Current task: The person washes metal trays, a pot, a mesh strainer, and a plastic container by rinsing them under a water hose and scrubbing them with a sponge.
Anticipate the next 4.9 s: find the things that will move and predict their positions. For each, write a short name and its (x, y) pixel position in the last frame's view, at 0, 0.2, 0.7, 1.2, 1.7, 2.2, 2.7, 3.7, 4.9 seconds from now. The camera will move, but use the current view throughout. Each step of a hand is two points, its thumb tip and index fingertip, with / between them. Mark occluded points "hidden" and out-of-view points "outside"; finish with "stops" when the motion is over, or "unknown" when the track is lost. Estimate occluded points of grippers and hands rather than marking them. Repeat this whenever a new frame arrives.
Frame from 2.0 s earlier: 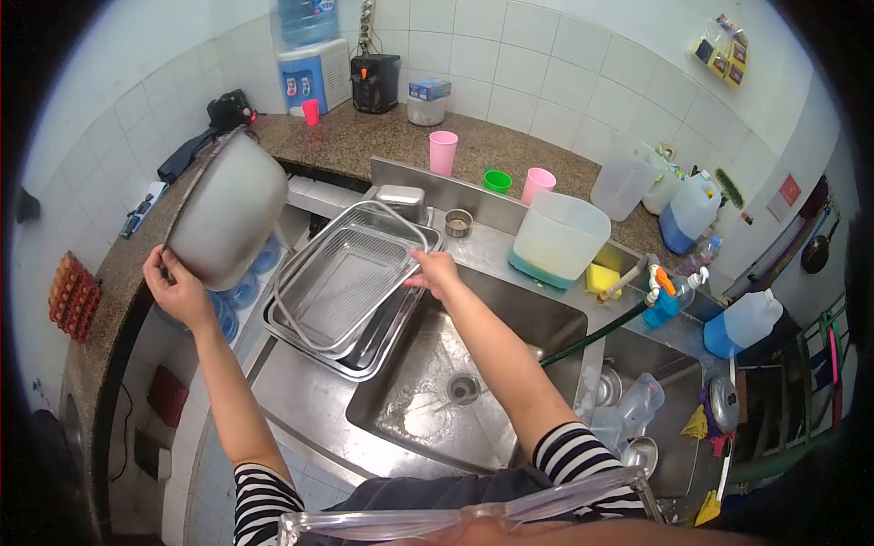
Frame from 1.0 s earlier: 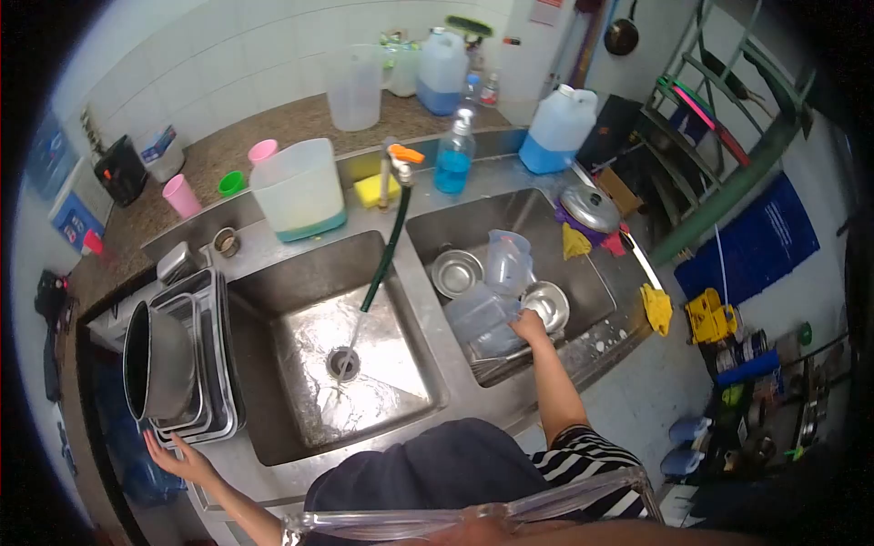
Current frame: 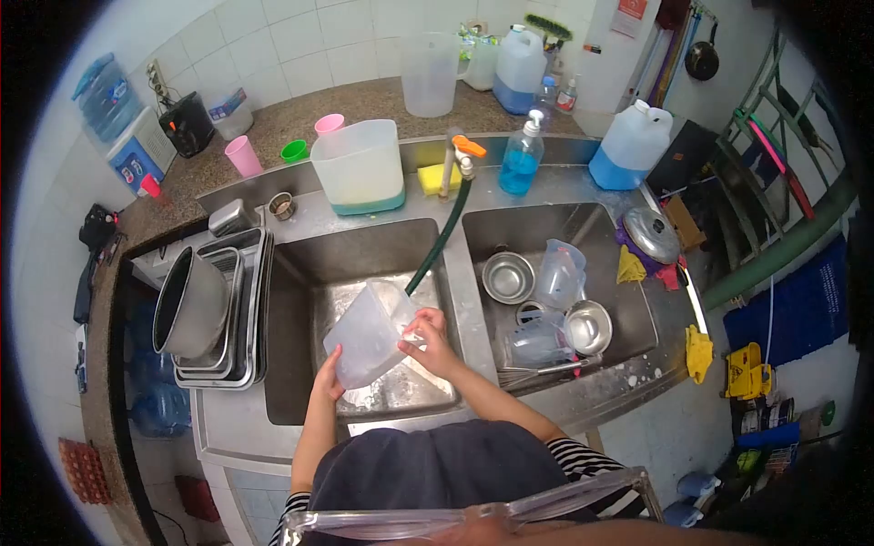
clear rectangular plastic container: (371, 334) (365, 337) (370, 350) (371, 335) (376, 322) (378, 324) (359, 335) (345, 328) (295, 321)
left hand: (336, 345)/(352, 341) (347, 349)/(344, 344) (354, 347)/(344, 341) (353, 349)/(342, 328) (329, 357)/(321, 349) (333, 339)/(328, 348) (332, 337)/(343, 344) (316, 331)/(304, 324) (302, 317)/(344, 320)
right hand: (400, 345)/(409, 328) (384, 325)/(413, 318) (394, 281)/(395, 282) (404, 294)/(411, 295) (383, 325)/(397, 309) (392, 320)/(408, 313) (382, 321)/(379, 325) (377, 316)/(374, 310) (380, 277)/(379, 270)

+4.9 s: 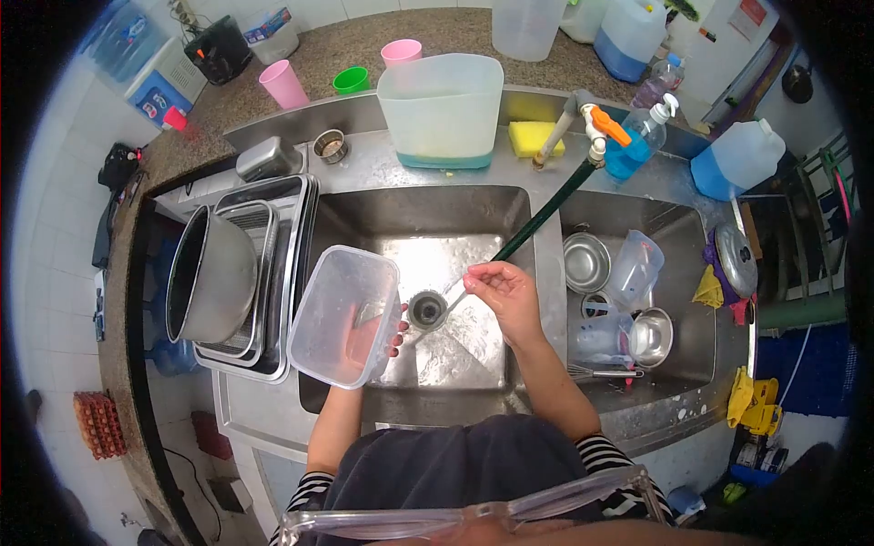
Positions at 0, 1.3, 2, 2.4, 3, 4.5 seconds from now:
clear rectangular plastic container: (344, 317) (406, 403) (384, 373) (386, 345) (381, 321) hidden
left hand: (352, 303)/(405, 309) (325, 414)/(307, 352) (350, 391)/(336, 353) (366, 360)/(325, 334) (363, 343)/(328, 324) unknown
right hand: (471, 283)/(471, 272) (478, 393)/(477, 373) (423, 313)/(421, 317) (427, 73)/(435, 70) (524, 115)/(525, 126) (437, 118)/(445, 124)

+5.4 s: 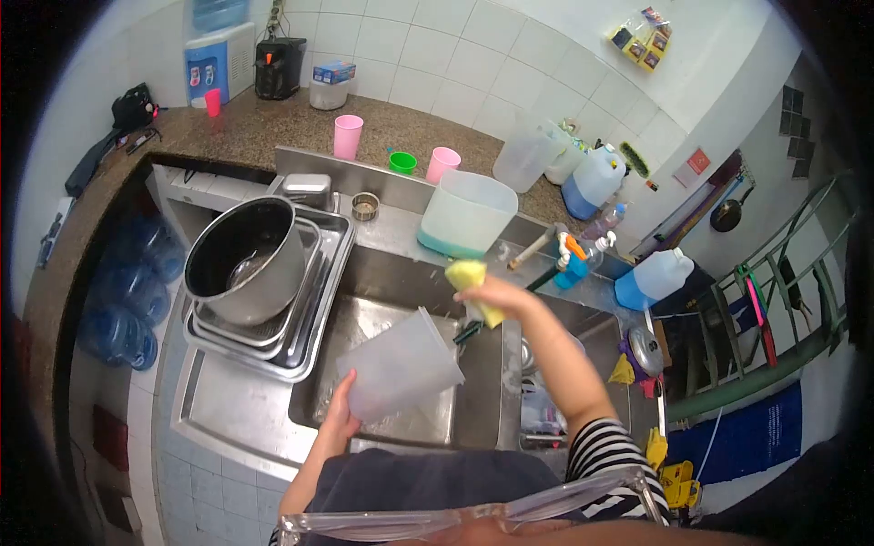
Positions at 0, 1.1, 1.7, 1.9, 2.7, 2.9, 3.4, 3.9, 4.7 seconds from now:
clear rectangular plastic container: (400, 366) (326, 443) (319, 433) (320, 428) (316, 425) (316, 422) (317, 422) (316, 419) hidden
yellow sponge: (472, 287) (366, 427) (345, 438) (347, 436) (351, 410) (347, 416) (343, 419) (343, 416) (362, 413)
left hand: (353, 372)/(371, 371) (287, 427)/(268, 405) (318, 417)/(306, 394) (316, 412)/(304, 391) stops
right hand: (458, 301)/(457, 278) (373, 443)/(361, 418) (348, 420)/(328, 423) (343, 421)/(324, 428) (358, 402)/(342, 398) (351, 407)/(335, 403) (341, 406)/(326, 403) (343, 405)/(330, 398) (362, 406)/(348, 399)

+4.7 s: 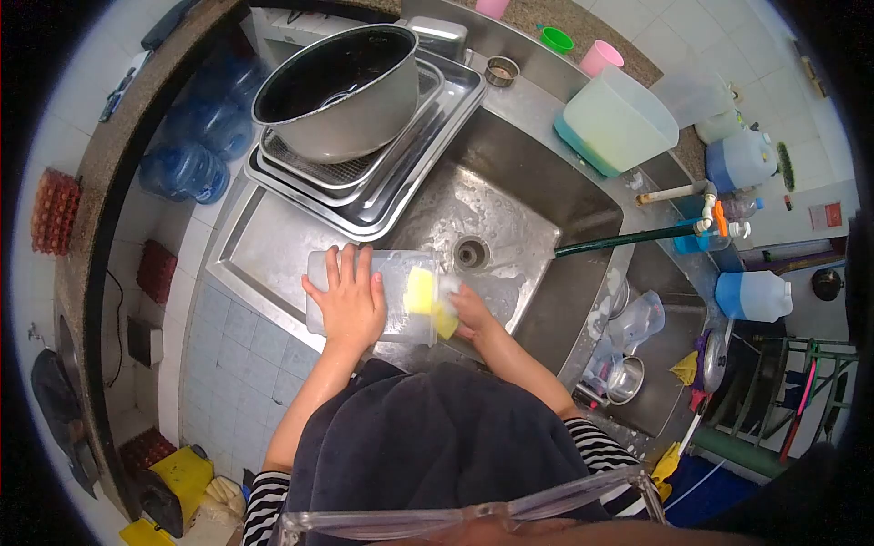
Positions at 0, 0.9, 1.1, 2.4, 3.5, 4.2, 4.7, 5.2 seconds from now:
yellow sponge: (429, 300) (409, 303) (434, 295) (390, 327) (316, 274) (326, 273) (381, 335) hidden
right hand: (432, 293)/(419, 280) (413, 287)/(400, 275) (435, 288)/(423, 276) (387, 282)/(358, 281) (389, 266)/(356, 267) (390, 269)/(367, 266) (404, 302)/(387, 289) (410, 340)/(389, 321)

